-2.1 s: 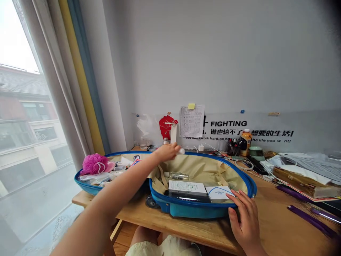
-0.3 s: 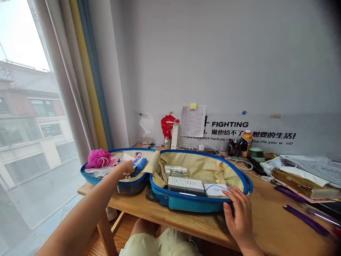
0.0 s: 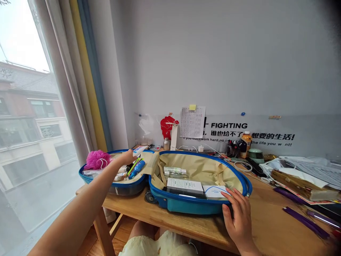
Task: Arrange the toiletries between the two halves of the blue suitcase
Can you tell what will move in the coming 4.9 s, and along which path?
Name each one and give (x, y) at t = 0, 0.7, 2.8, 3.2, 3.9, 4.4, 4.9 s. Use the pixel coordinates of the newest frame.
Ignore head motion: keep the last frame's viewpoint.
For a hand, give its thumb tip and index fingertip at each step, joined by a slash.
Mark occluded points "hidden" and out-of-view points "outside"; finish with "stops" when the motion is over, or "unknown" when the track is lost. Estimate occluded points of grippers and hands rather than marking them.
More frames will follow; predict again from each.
Plus toothpaste: (150, 166) (203, 174) stops
green toothbrush pack: (133, 166) (133, 166) (139, 149) (179, 169) (179, 175) stops
green and pink toothbrush pack: hidden hidden hidden (136, 163) (136, 163) (136, 162) (136, 155)

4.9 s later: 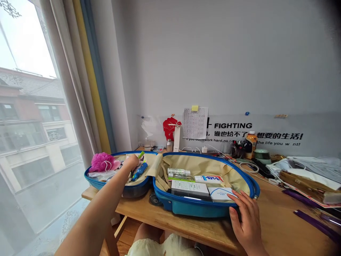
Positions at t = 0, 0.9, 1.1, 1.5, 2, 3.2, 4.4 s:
green and pink toothbrush pack: (139, 157) (184, 178) (184, 179) (188, 177) stops
left hand: (143, 159)/(139, 157) (181, 179)/(179, 175) (181, 175)/(180, 172) (147, 155)/(144, 152) unknown

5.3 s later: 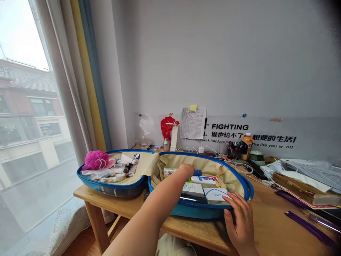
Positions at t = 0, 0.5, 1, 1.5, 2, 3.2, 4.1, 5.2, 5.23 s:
wide white tube: (126, 159) (126, 159) (126, 159) (127, 158) (128, 158) (173, 165) stops
slim white tube: hidden hidden hidden hidden hidden hidden (116, 161) (172, 153) (173, 154)

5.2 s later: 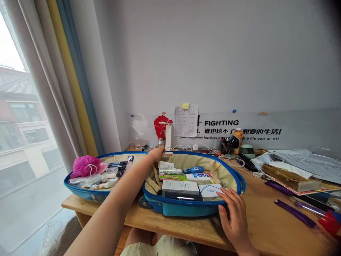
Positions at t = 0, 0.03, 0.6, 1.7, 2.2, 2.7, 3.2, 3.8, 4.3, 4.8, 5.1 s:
slim white tube: (166, 153) (166, 154) (165, 161) stops
small white and orange tube: hidden hidden hidden (121, 154) (168, 166) stops
cream lotion bottle: hidden hidden hidden hidden hidden hidden (107, 177) (107, 175) (155, 161) (168, 174) (168, 175)
left hand: (165, 156)/(164, 152) (166, 156)/(164, 153) (164, 156)/(164, 153) (124, 159)/(125, 156) (167, 170)/(168, 165) (168, 168)/(169, 164) (119, 173)/(118, 170) (109, 177)/(115, 170) (156, 164)/(160, 155) (168, 178)/(170, 170) (169, 178)/(172, 169)

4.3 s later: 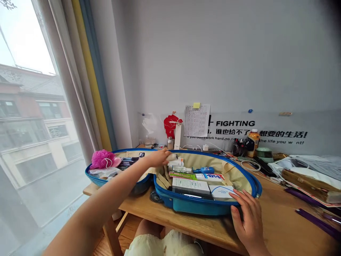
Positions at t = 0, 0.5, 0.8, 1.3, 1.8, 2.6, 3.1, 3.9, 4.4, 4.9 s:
cream lotion bottle: (169, 157) (181, 170) (180, 172) (175, 172) stops
small white and blue tube: hidden (122, 177) (122, 177) (122, 177) (126, 175) (170, 157) (188, 168) (179, 169) stops
small white bottle: hidden hidden hidden hidden hidden (113, 174) (113, 174) (113, 174) (118, 171) (124, 170)
left hand: (166, 161)/(170, 153) (178, 176)/(180, 169) (179, 176)/(182, 168) (140, 165)/(138, 163) (135, 175)/(134, 172) (171, 161)/(171, 160) (195, 178)/(193, 173) (153, 158)/(155, 159) (128, 175)/(128, 171) (127, 177)/(129, 173)

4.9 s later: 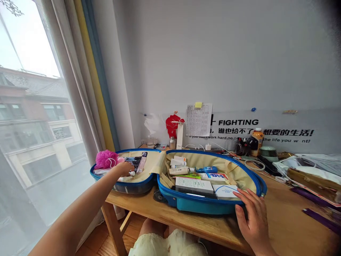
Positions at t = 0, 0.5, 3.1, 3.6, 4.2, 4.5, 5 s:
small white bottle: (128, 170) (164, 152) (180, 162) stops
left hand: (130, 177)/(132, 172) (164, 153)/(165, 149) unknown

